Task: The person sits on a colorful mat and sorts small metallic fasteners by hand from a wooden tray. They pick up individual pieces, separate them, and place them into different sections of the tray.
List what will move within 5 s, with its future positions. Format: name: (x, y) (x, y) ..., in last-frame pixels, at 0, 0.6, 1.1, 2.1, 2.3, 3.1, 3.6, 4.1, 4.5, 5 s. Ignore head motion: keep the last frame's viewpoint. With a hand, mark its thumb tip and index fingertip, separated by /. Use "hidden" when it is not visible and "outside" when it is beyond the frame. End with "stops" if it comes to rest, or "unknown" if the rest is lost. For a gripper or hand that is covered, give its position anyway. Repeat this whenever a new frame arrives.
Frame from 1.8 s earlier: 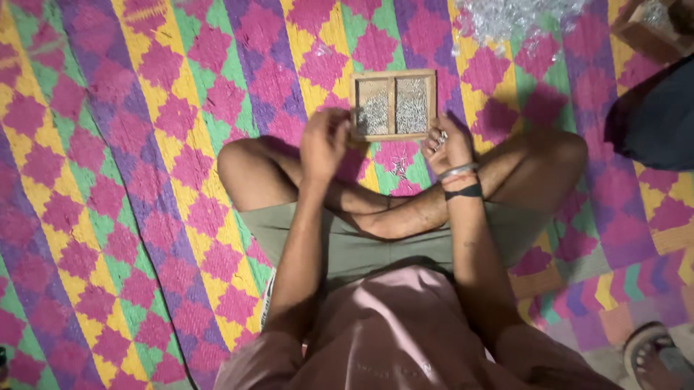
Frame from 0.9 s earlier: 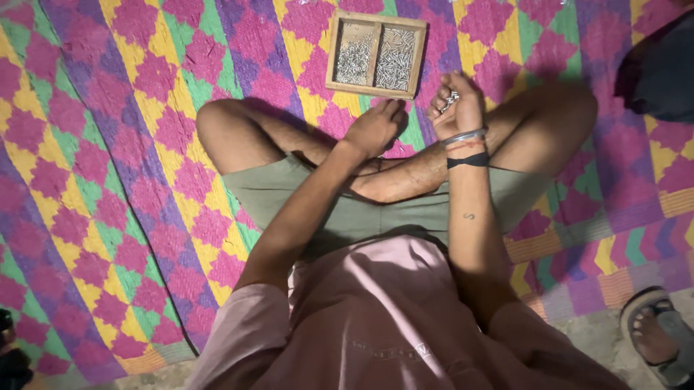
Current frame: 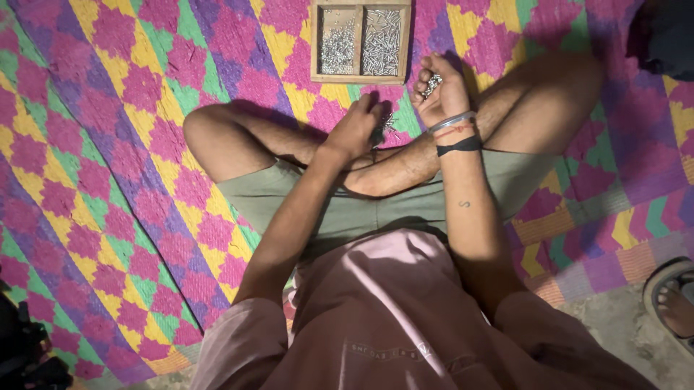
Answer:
handful of small silver screws: (432, 85) (429, 84) (427, 85) (411, 98) (413, 96) (421, 88) (422, 88) (418, 91) (410, 92) (411, 79)
small cluster of loose silver screws: (388, 126) hidden hidden (387, 78) hidden hidden hidden hidden hidden hidden
left hand: (376, 134)/(387, 102) (392, 116)/(399, 88) (406, 143)/(401, 94) (388, 77)/(380, 90) (413, 86)/(403, 86) (386, 133)/(392, 118) (389, 109)/(390, 93) (379, 96)/(381, 90) (366, 71)/(365, 67) (364, 124)/(371, 119)
right hand: (434, 53)/(428, 64) (432, 54)/(426, 65) (431, 54)/(425, 64) (414, 66)/(407, 67) (398, 75)/(390, 75) (431, 61)/(423, 67) (429, 59)/(421, 66) (423, 62)/(415, 69) (414, 66)/(408, 71) (416, 53)/(409, 60)

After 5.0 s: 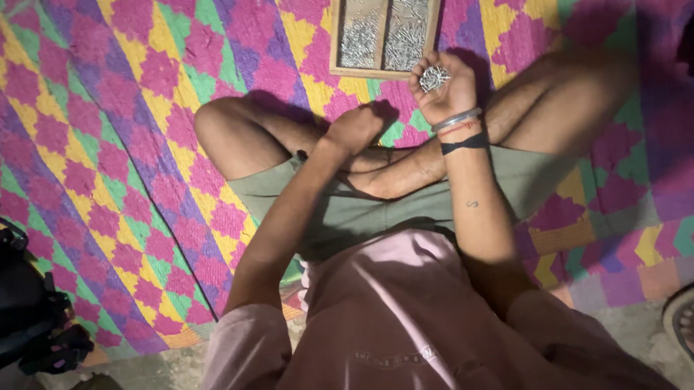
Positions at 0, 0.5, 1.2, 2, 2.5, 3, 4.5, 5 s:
left hand: (382, 122)/(389, 117) (377, 108)/(375, 78) (386, 109)/(389, 99) (373, 111)/(378, 94) (346, 54)/(352, 22) (372, 111)/(378, 93) (301, 240)/(288, 233) (435, 125)/(424, 104)
right hand: (442, 50)/(434, 57) (454, 51)/(446, 60) (450, 51)/(442, 60) (451, 51)/(443, 61) (448, 50)/(440, 59) (449, 48)/(441, 57) (651, 110)/(629, 136) (446, 101)/(438, 127)

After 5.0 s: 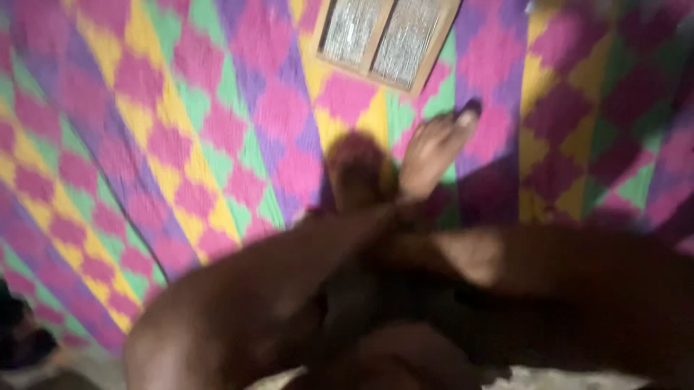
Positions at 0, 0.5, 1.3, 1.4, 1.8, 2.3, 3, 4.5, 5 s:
handful of small silver screws: hidden hidden hidden hidden hidden hidden (361, 180) (362, 161) (358, 159)
left hand: (453, 178)/(444, 152) (277, 225)/(265, 205) (189, 219)/(175, 202) (187, 216)/(172, 201) (187, 218)/(174, 209) (57, 155)/(62, 155) (332, 49)/(320, 22) (323, 149)/(333, 145) (340, 129)/(347, 133)
right hand: (483, 188)/(470, 213) (232, 81)/(246, 133) (247, 166)/(246, 217) (253, 177)/(251, 230) outside (429, 201)/(406, 236) (385, 160)/(371, 174) (380, 143)/(370, 143) (381, 148)/(364, 143)

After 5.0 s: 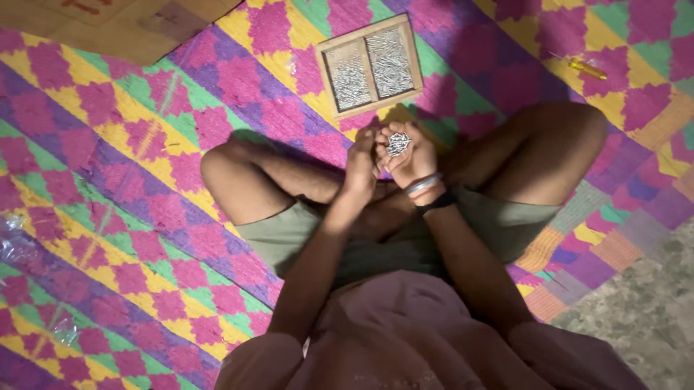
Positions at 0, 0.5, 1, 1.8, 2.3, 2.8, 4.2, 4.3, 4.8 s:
left hand: (369, 131)/(376, 130) (380, 168)/(381, 150) (381, 163)/(379, 148) (369, 128)/(366, 124) (369, 135)/(367, 129) (367, 128)/(370, 121) (361, 95)/(366, 101) (362, 93)/(368, 98) (357, 87)/(371, 98)
right hand: (408, 122)/(393, 128) (395, 131)/(384, 134) (390, 133)/(377, 135) (389, 117)/(379, 132) (378, 126)/(382, 136) (376, 123)/(373, 125) (373, 104)/(371, 113) (374, 103)/(371, 111) (375, 94)/(368, 99)

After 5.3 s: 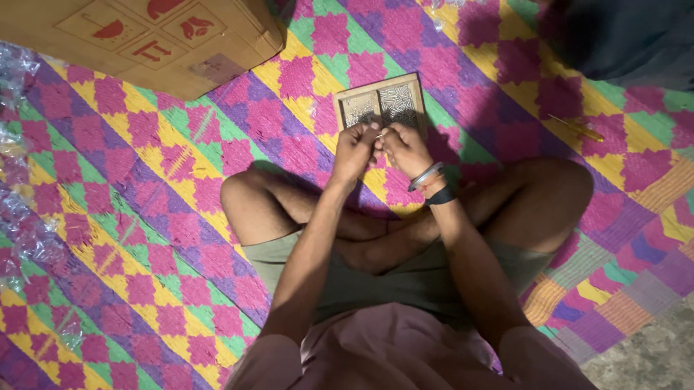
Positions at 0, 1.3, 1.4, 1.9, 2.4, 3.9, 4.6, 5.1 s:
handful of small silver screws: hidden (409, 140) (406, 140) (405, 143) hidden hidden (402, 145) (397, 149)
left hand: (372, 122)/(379, 139) (386, 135)/(390, 114) (392, 137)/(396, 120) (388, 135)/(389, 130) (377, 139)/(378, 127) (364, 126)/(376, 132) (387, 140)/(393, 125) (382, 146)/(378, 123)
right hand: (385, 130)/(380, 139) (413, 120)/(400, 126) (416, 119)/(400, 122) (409, 124)/(402, 126) (389, 132)/(384, 143) (379, 128)/(375, 135) (407, 119)/(397, 121) (399, 129)/(393, 128)

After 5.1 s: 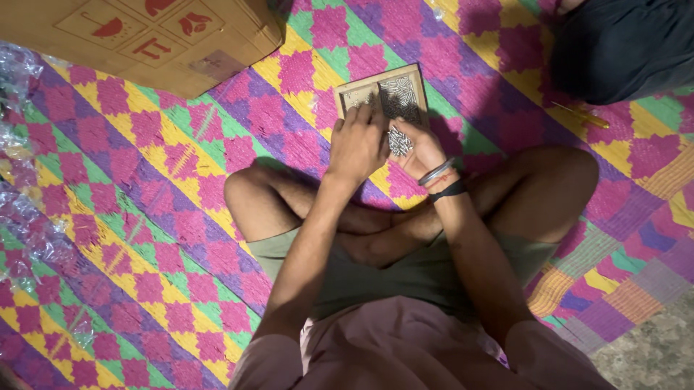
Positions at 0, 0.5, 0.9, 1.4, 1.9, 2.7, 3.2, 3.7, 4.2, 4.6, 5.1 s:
left hand: (384, 138)/(380, 115) (386, 129)/(383, 122) (382, 129)/(381, 125) (373, 110)/(378, 118) (370, 112)/(382, 117) (372, 108)/(369, 95) (393, 133)/(399, 120) (394, 123)/(390, 118) (375, 112)/(373, 120) (372, 114)/(378, 117) (374, 111)/(382, 123)
right hand: (401, 120)/(395, 119) (394, 123)/(391, 129) (392, 125)/(386, 130) (387, 124)/(385, 128) (387, 119)/(381, 121) (406, 104)/(400, 112) (421, 99)/(397, 110) (401, 112)/(396, 116) (383, 124)/(382, 129) stops

